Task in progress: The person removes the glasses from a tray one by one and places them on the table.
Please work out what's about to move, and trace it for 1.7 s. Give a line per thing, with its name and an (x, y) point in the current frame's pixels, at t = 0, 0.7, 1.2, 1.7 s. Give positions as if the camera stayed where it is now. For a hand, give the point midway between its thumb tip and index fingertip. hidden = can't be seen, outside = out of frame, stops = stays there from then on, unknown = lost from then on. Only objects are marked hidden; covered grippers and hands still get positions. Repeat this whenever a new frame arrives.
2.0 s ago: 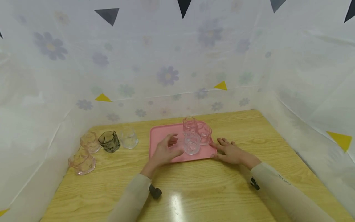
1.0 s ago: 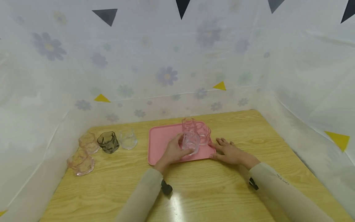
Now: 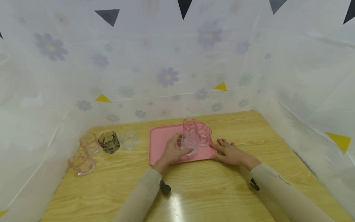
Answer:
clear faceted glass: (190, 144) (171, 145) (155, 147) (138, 148)
left hand: (191, 142) (173, 141) (156, 143) (139, 146)

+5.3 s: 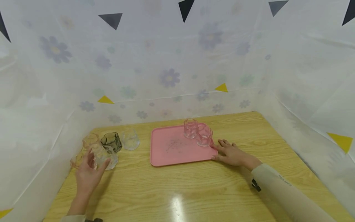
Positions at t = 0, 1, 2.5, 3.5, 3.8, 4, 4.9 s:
pink faceted glass: (190, 128) (190, 128) (190, 128) (191, 128) (191, 128) (190, 128) (179, 130)
left hand: (102, 154) (155, 144) (188, 127) (191, 125) (193, 125) (193, 125) (181, 127)

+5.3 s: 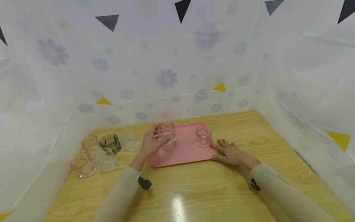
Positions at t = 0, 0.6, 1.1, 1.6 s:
pink faceted glass: (167, 133) (148, 140) (138, 146) (133, 152)
left hand: (168, 130) (149, 137) (139, 144) (133, 150)

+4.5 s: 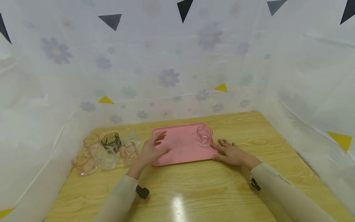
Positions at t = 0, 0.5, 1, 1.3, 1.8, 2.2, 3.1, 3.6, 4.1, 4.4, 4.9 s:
pink faceted glass: (204, 136) (204, 136) (204, 136) (204, 136) (204, 136) (204, 137) (188, 138) (175, 145) (159, 155) (152, 160) (138, 169)
left hand: (171, 140) (188, 136) (197, 134) (202, 134) (208, 135) (207, 135) (192, 136) (179, 146) (161, 154) (155, 158) (140, 167)

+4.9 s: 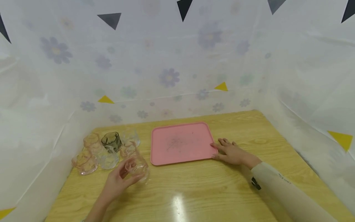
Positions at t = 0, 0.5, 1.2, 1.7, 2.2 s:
pink faceted glass: (138, 169) (119, 176) (103, 178) stops
left hand: (140, 166) (121, 174) (106, 177) (103, 177) (101, 177)

